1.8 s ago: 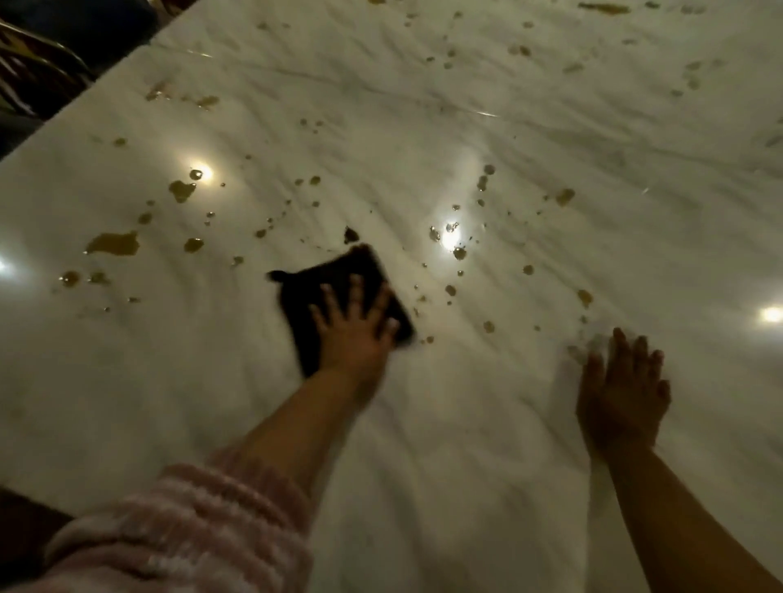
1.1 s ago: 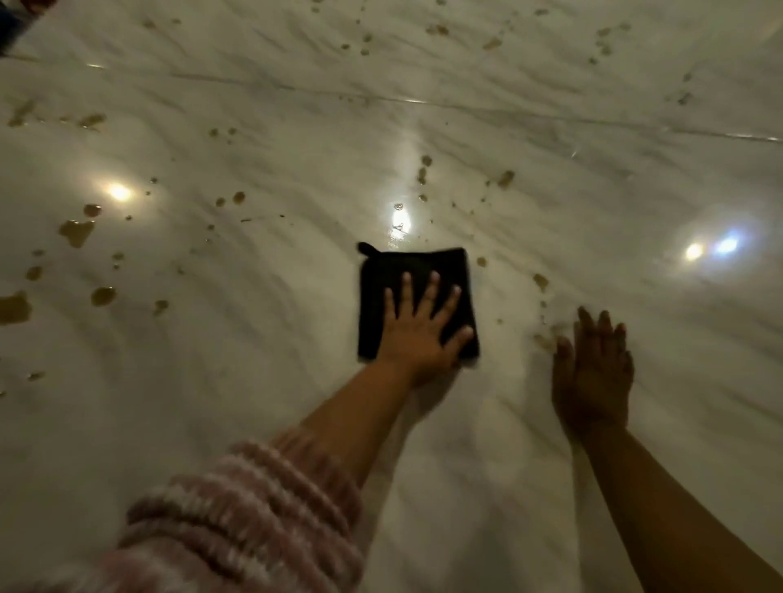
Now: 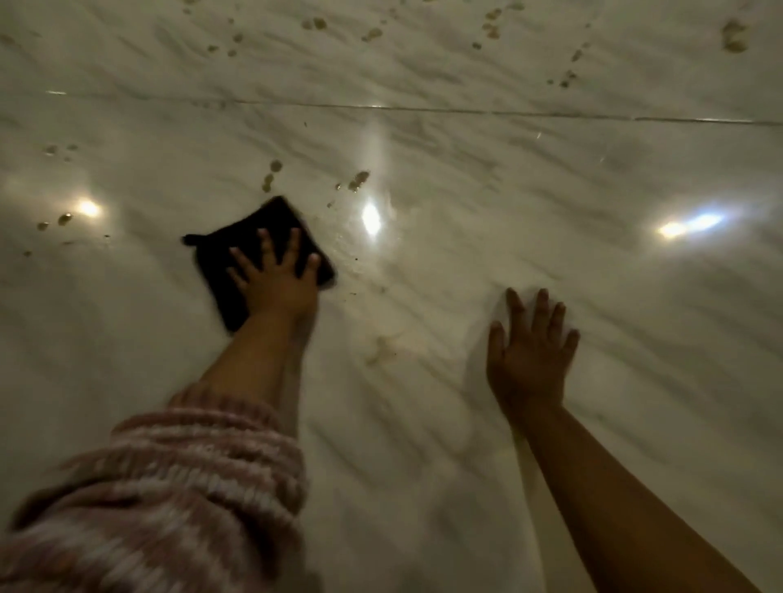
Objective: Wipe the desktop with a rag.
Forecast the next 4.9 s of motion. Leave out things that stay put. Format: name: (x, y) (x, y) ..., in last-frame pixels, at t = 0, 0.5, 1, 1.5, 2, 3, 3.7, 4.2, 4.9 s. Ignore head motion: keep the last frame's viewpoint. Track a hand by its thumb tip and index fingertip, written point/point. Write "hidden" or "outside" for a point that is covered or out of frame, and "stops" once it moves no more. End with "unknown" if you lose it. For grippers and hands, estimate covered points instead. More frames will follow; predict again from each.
black square rag: (263, 260) (226, 291) (445, 365) (241, 392) (481, 424) (326, 480) outside (105, 412) (263, 214)
left hand: (316, 258)/(293, 230) (273, 281)/(247, 255) (495, 395)/(485, 344) (299, 368)/(261, 341) (523, 470)/(531, 417) (392, 482)/(361, 433) outside/(288, 592) (164, 419)/(149, 360) (302, 228)/(302, 193)
right hand: (498, 326)/(516, 291) (498, 323)/(517, 288) (589, 344)/(588, 323) (533, 369)/(531, 340) (602, 447)/(618, 414) (553, 589)/(561, 522) outside/(452, 522) (341, 332)/(351, 289) (379, 236)/(398, 208)

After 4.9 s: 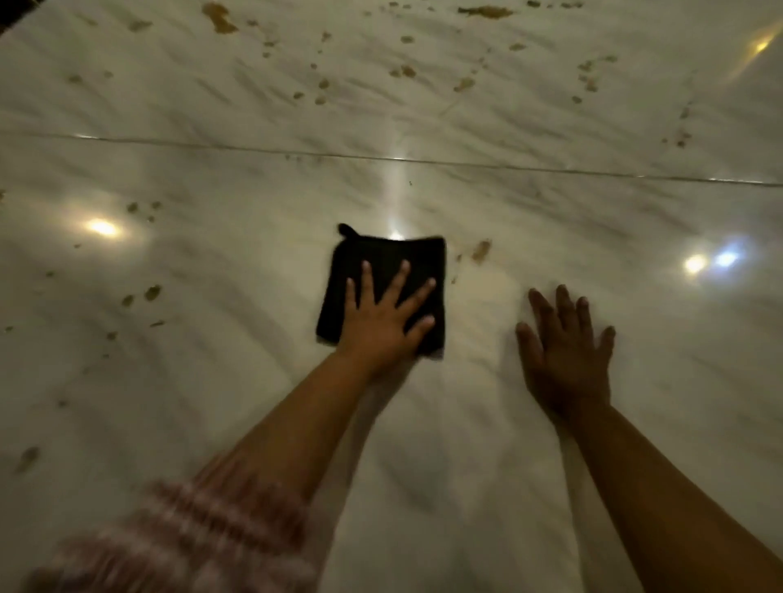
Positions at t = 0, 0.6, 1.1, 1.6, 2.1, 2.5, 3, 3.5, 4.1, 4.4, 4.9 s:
black square rag: (384, 293) (432, 314) (466, 213) (434, 185) (471, 247) (414, 268) (497, 307) (327, 343) (583, 385) (440, 447) outside
left hand: (432, 312)/(427, 270) (479, 341)/(472, 294) (509, 227)/(500, 197) (481, 188)/(462, 164) (504, 268)/(506, 233) (469, 261)/(439, 235) (540, 330)/(535, 290) (390, 324)/(350, 298) (636, 425)/(632, 374) (499, 467)/(484, 410) outside/(196, 589)
right hand: (525, 327)/(537, 290) (578, 289)/(565, 279) (594, 282)/(599, 253) (644, 265)/(656, 240) (652, 285)/(656, 268) (668, 326)/(664, 304) (635, 371)/(638, 343) (637, 381)/(636, 358) (750, 508)/(752, 465) (662, 541)/(663, 483) outside/(414, 548)

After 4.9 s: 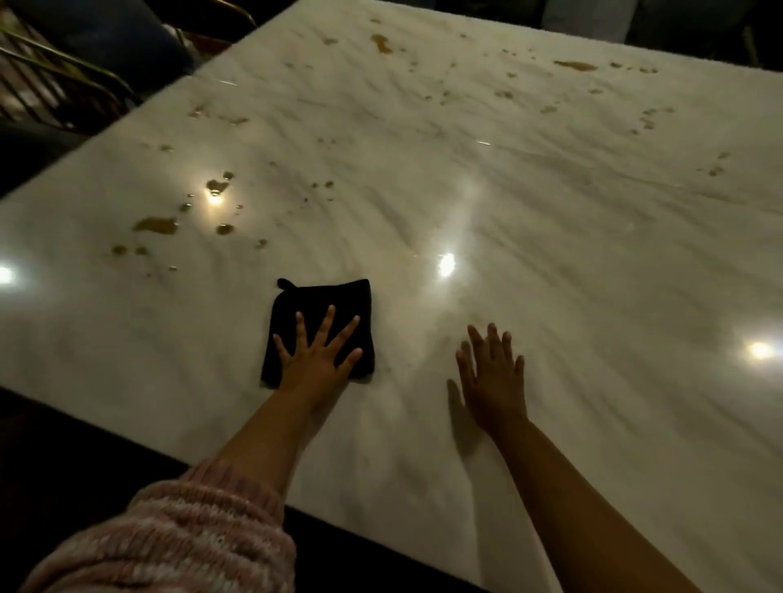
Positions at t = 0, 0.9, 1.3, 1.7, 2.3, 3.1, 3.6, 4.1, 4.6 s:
black square rag: (319, 333) (119, 287) (108, 238) (140, 272) (97, 229) (194, 176) (219, 165) (232, 177) (258, 182)
left hand: (362, 348)/(352, 311) (144, 313)/(166, 284) (156, 245)/(147, 220) (172, 272)/(185, 262) (133, 224)/(123, 199) (223, 178)/(224, 156) (247, 170)/(250, 149) (259, 186)/(268, 165) (279, 195)/(294, 173)
right hand: (462, 352)/(473, 323) (264, 294)/(292, 271) (264, 292)/(292, 270) (264, 293)/(290, 269) (292, 250)/(317, 233) (297, 251)/(318, 232) (298, 250)/(317, 230) (295, 249)/(317, 230) (362, 212)/(383, 208)

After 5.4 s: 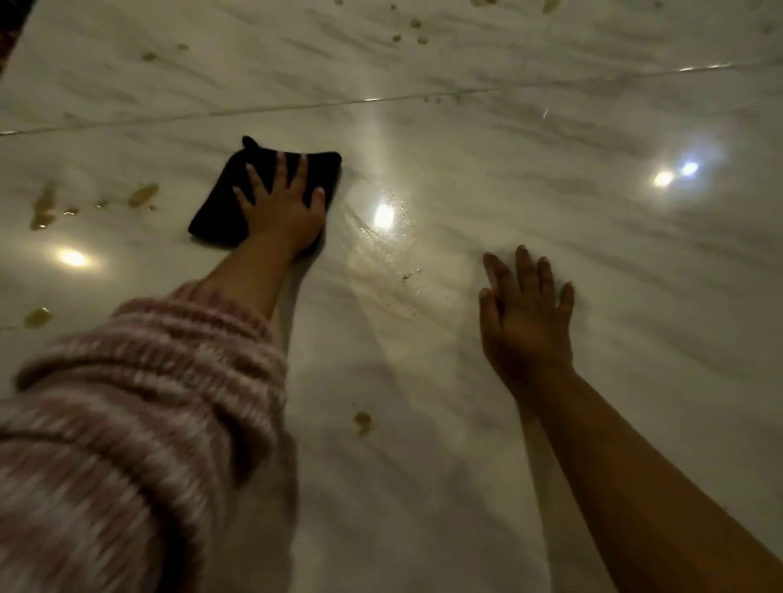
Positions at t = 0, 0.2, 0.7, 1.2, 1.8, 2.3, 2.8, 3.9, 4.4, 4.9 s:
black square rag: (267, 198) (359, 231) (329, 264) (268, 332) (227, 353) (106, 427) (231, 393) (709, 482) (701, 577) outside
left hand: (318, 190)/(299, 158) (411, 237)/(403, 195) (386, 257)/(372, 216) (328, 324)/(314, 279) (290, 348)/(282, 301) (178, 409)/(158, 359) (299, 375)/(260, 328) (773, 543)/outside outside/(718, 491) outside
right hand: (486, 290)/(493, 252) (496, 289)/(496, 255) (554, 344)/(563, 306) (564, 372)/(559, 336) (502, 396)/(506, 366) (490, 402)/(509, 362) (647, 485)/(672, 444) outside outside outside

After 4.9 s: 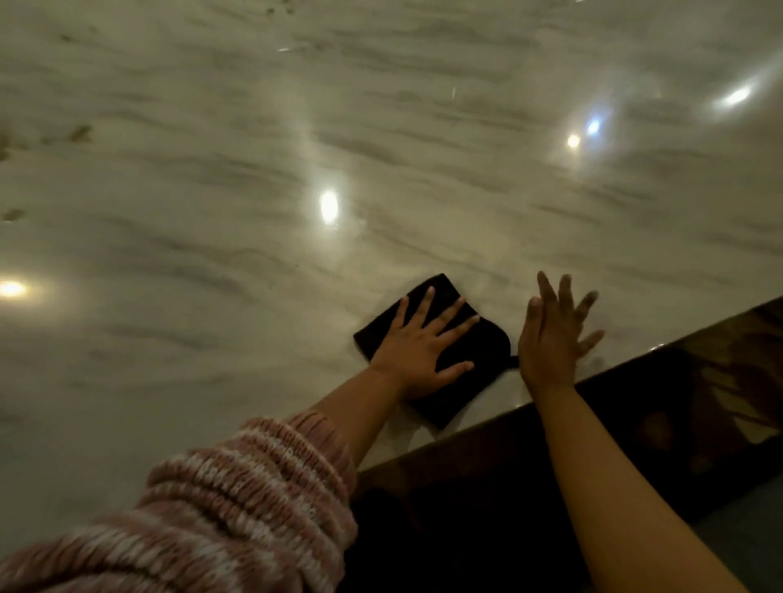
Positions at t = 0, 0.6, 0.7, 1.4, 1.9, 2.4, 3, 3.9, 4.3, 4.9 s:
black square rag: (433, 350) (296, 259) (265, 255) (295, 365) (196, 351) (144, 280) (105, 485) outside outside (36, 260)
left hand: (473, 362)/(477, 311) (332, 261)/(329, 217) (303, 251)/(290, 212) (340, 353)/(314, 304) (237, 351)/(234, 295) (178, 269)/(153, 232) (148, 494)/(155, 416) outside (8, 471)/(68, 411) (50, 277)/(88, 232)
right hand: (537, 298)/(542, 273) (423, 269)/(437, 244) (419, 269)/(435, 244) (414, 311)/(421, 282) (327, 299)/(342, 268) (327, 295)/(350, 269) (243, 404)/(267, 362) (86, 464)/(134, 429) (118, 459)/(179, 423) (100, 383)/(158, 388)

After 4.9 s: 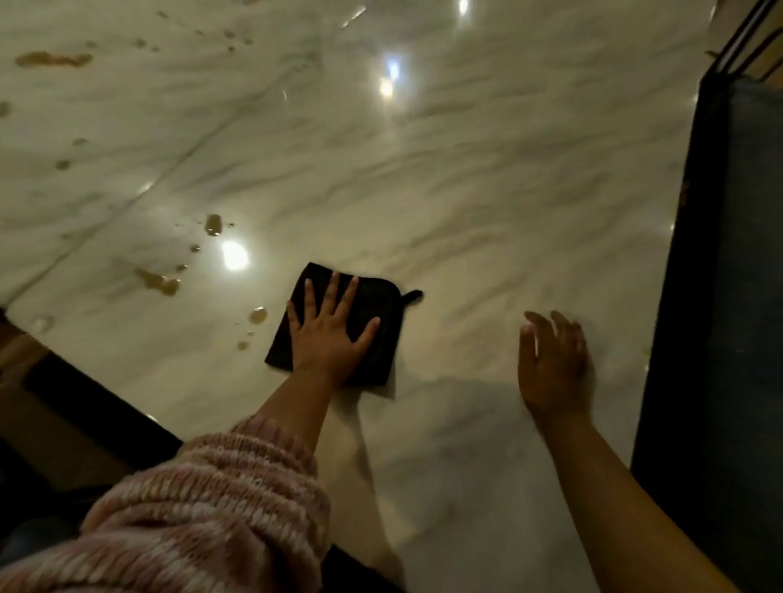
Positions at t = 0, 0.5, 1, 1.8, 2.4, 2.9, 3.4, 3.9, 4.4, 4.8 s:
black square rag: (336, 325) (290, 328) (249, 322) (254, 197) (217, 221) (333, 266) (369, 383) (260, 396) (71, 282) (120, 156)
left hand: (378, 319)/(354, 276) (164, 335)/(141, 291) (131, 339)/(109, 302) (66, 321)/(34, 292) (67, 320)/(40, 292) (124, 388)/(100, 346) (149, 400)/(127, 365) (114, 422)/(112, 370) outside outside
right hand: (530, 327)/(532, 321) (246, 353)/(255, 307) (207, 357)/(214, 312) (205, 196)/(227, 169) (169, 229)/(181, 199) (295, 280)/(301, 246) (322, 357)/(346, 322) (202, 426)/(215, 357) (16, 300)/(32, 250) (77, 155)/(100, 126)

